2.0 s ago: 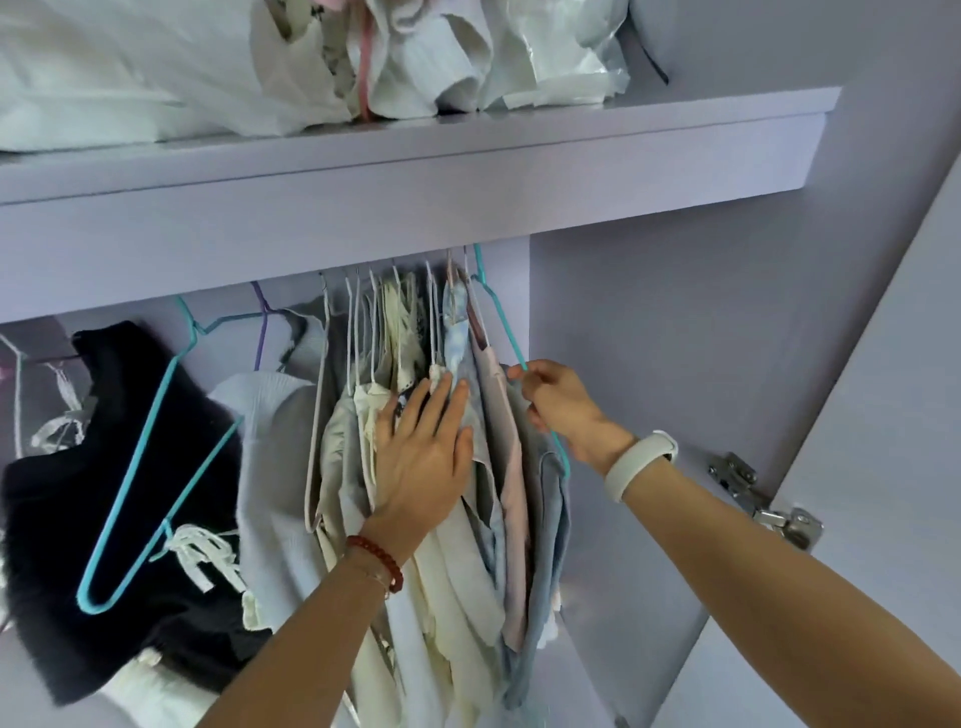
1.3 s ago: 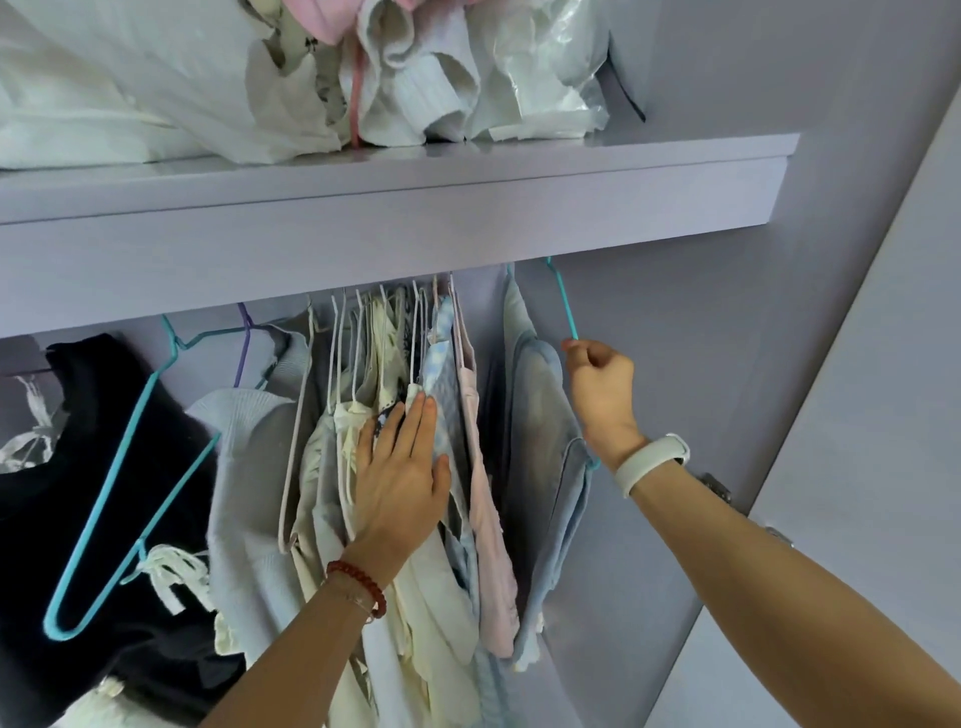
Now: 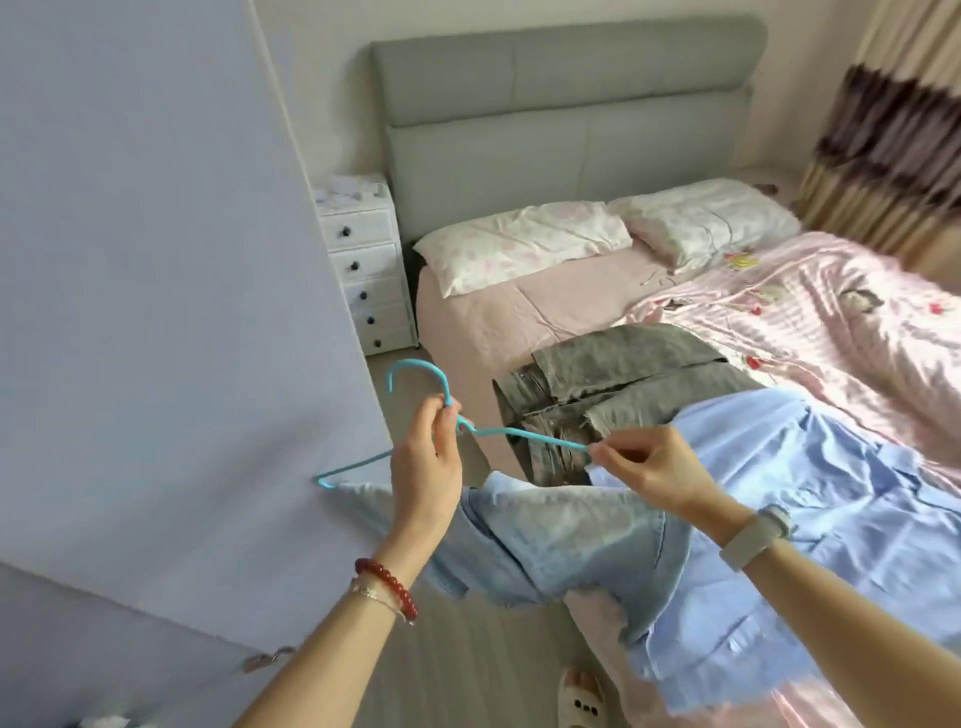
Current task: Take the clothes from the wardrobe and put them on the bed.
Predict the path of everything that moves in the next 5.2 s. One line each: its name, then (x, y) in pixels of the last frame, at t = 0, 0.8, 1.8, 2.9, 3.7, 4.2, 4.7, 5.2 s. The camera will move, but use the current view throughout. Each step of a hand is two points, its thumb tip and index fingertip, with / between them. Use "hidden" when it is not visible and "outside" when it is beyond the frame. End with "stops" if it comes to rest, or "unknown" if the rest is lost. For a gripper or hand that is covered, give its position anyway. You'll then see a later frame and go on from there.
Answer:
light blue jeans on teal hanger: (533, 537) (573, 483) (626, 399) (548, 392) stops
left hand: (447, 403)/(458, 409) (594, 226)/(603, 236) (754, 211)/(740, 194) (639, 330)/(633, 310) outside outside outside outside
right hand: (588, 447)/(602, 479) (684, 292)/(684, 310) (808, 211)/(800, 221) (704, 329)/(699, 323) (165, 688)/(155, 690) outside outside outside

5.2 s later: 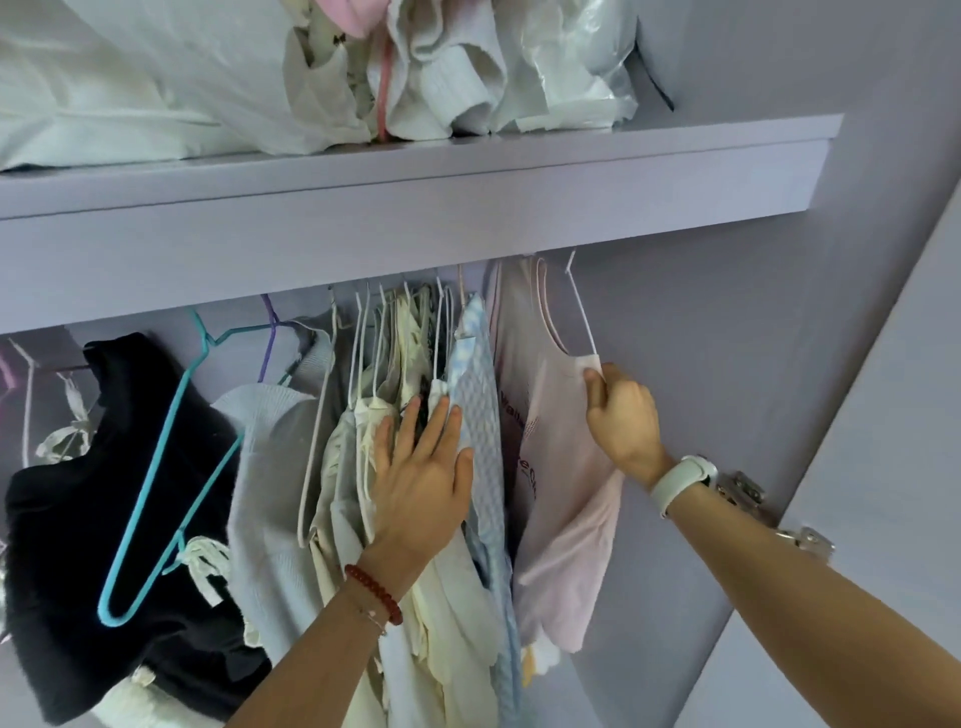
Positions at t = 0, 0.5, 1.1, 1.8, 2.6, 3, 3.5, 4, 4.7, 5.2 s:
pink printed T-shirt on hanger: (559, 480) outside outside hidden hidden hidden hidden hidden hidden hidden
blue checked top on hanger: (483, 450) (483, 450) (483, 450) (483, 450) (483, 450) (483, 450) (483, 450) (483, 450) (483, 450) (506, 452)
left hand: (464, 443)/(450, 416) (623, 537)/(617, 501) unknown
right hand: (593, 369)/(597, 387) outside unknown

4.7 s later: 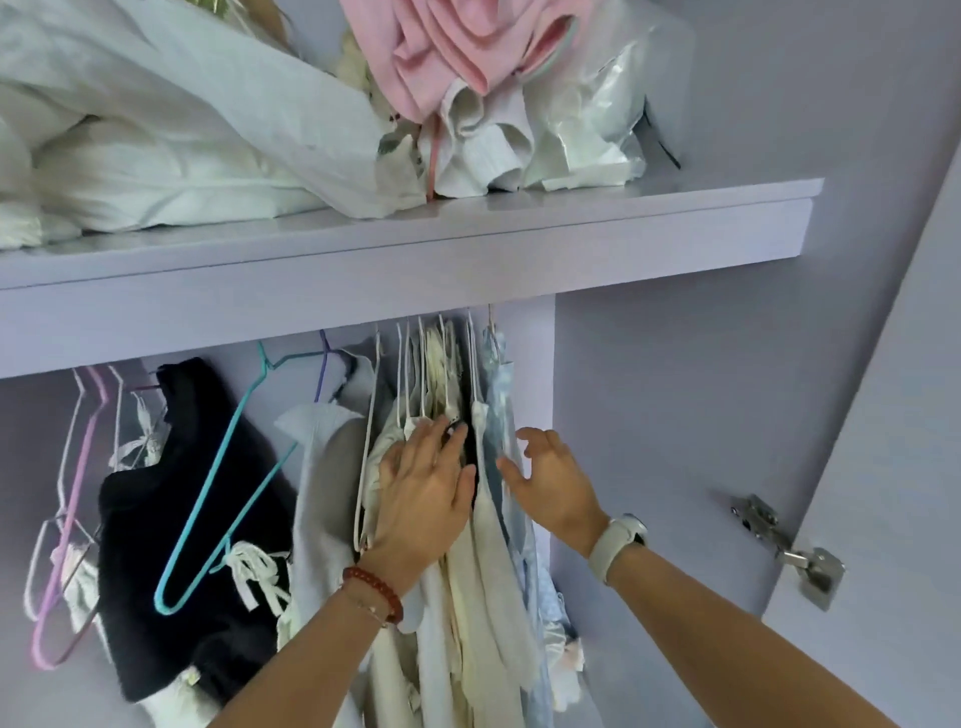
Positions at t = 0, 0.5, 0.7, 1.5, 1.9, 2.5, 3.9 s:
blue checked top on hanger: (514, 465) (523, 470) (538, 477) outside outside hidden hidden
left hand: (466, 465)/(458, 435) (482, 472)/(473, 438) (474, 470)/(467, 438) (622, 559)/(620, 524) outside unknown
right hand: (502, 452)/(517, 429) (536, 389)/(547, 399) (556, 382)/(562, 401) (826, 716)/(818, 706) unknown

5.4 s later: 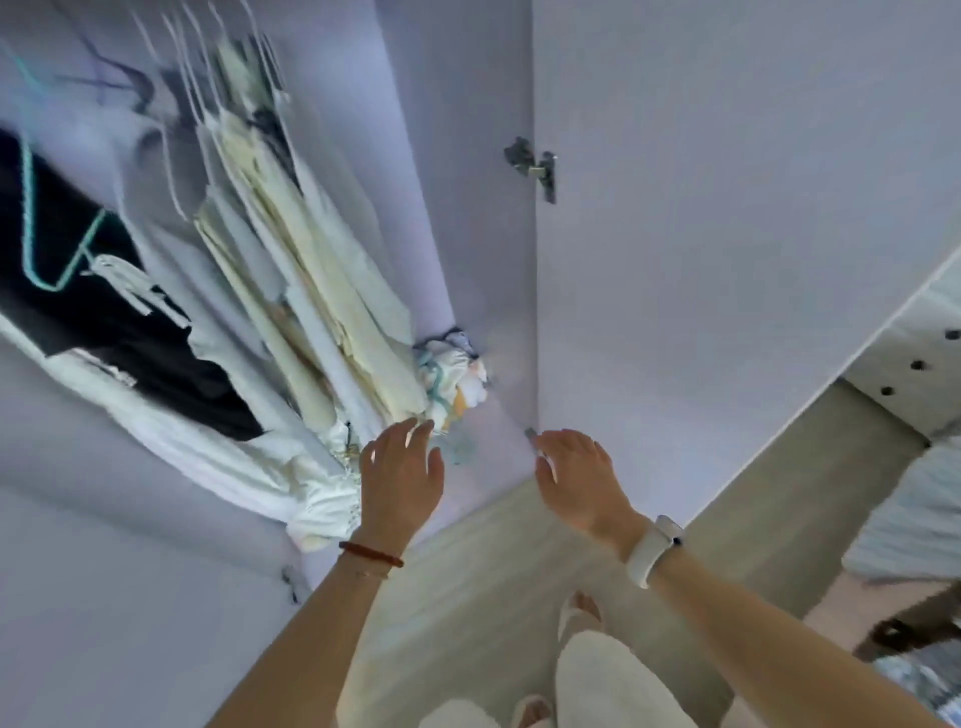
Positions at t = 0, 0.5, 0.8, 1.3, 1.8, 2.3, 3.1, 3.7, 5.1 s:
white T-shirt with pink paw prints on hanger: (353, 255) (353, 255) (353, 255) (387, 230) (409, 227) (507, 403) outside outside outside
left hand: (432, 450)/(430, 437) (232, 196)/(231, 184) (247, 164)/(243, 144) (246, 175)/(239, 149) (278, 184)/(265, 147) (443, 242)/(457, 240) outside unknown
right hand: (539, 454)/(529, 435) (331, 190)/(328, 200) (254, 120)/(281, 116) (284, 82)/(318, 114) (374, 117)/(396, 150) (534, 309)/(551, 339) outside unknown

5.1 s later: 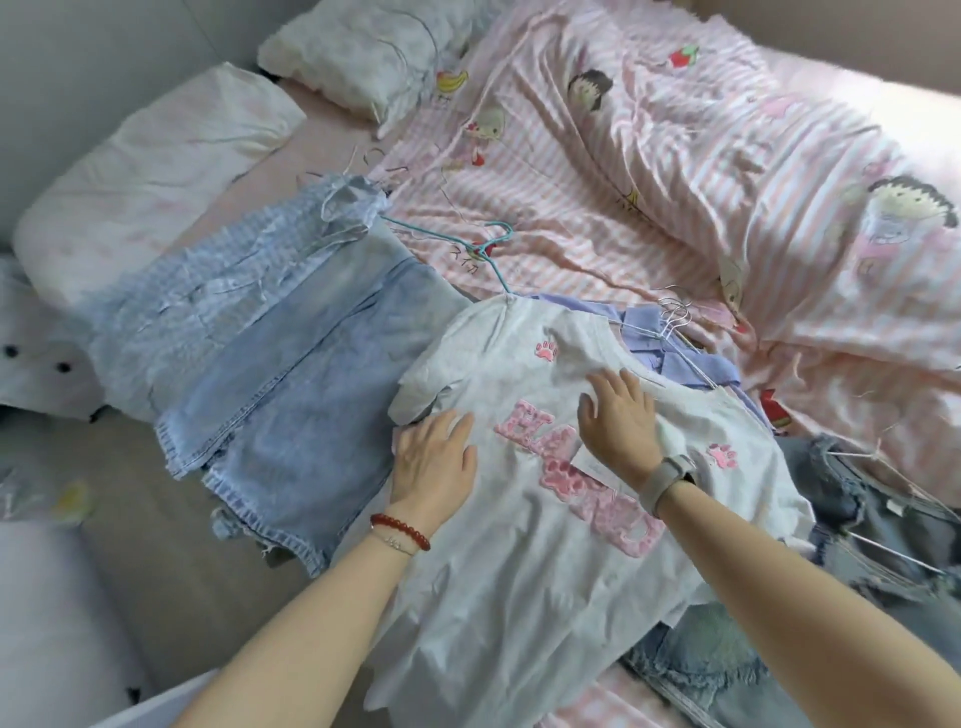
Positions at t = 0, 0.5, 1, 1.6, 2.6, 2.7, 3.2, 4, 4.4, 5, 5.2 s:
cream and navy crochet cardigan on hanger: hidden hidden hidden hidden hidden outside outside outside outside (905, 717) outside
left hand: (470, 438)/(468, 412) outside unknown
right hand: (585, 395)/(590, 377) outside unknown

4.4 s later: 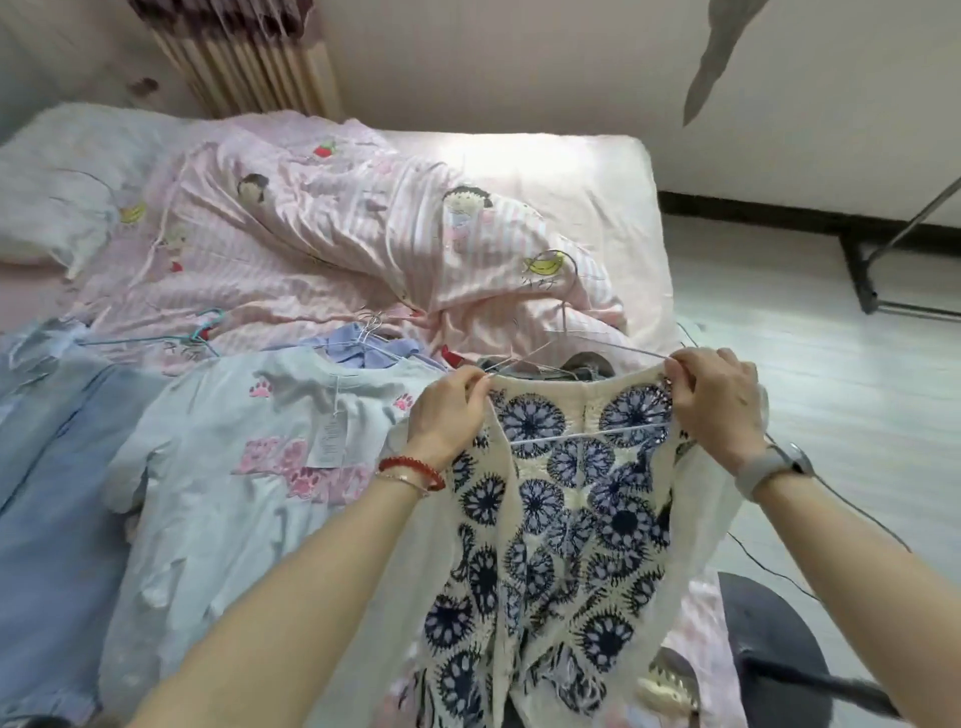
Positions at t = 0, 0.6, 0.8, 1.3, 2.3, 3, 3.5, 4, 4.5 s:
cream and navy crochet cardigan on hanger: (556, 540) (558, 499) (563, 504) (563, 504) hidden hidden hidden hidden hidden
left hand: (488, 372)/(488, 373) (510, 422)/(501, 389) (504, 410)/(500, 379) (250, 482)/(252, 469) unknown
right hand: (671, 363)/(667, 365) (590, 392)/(597, 370) (578, 390)/(583, 364) (374, 428)/(367, 417) unknown

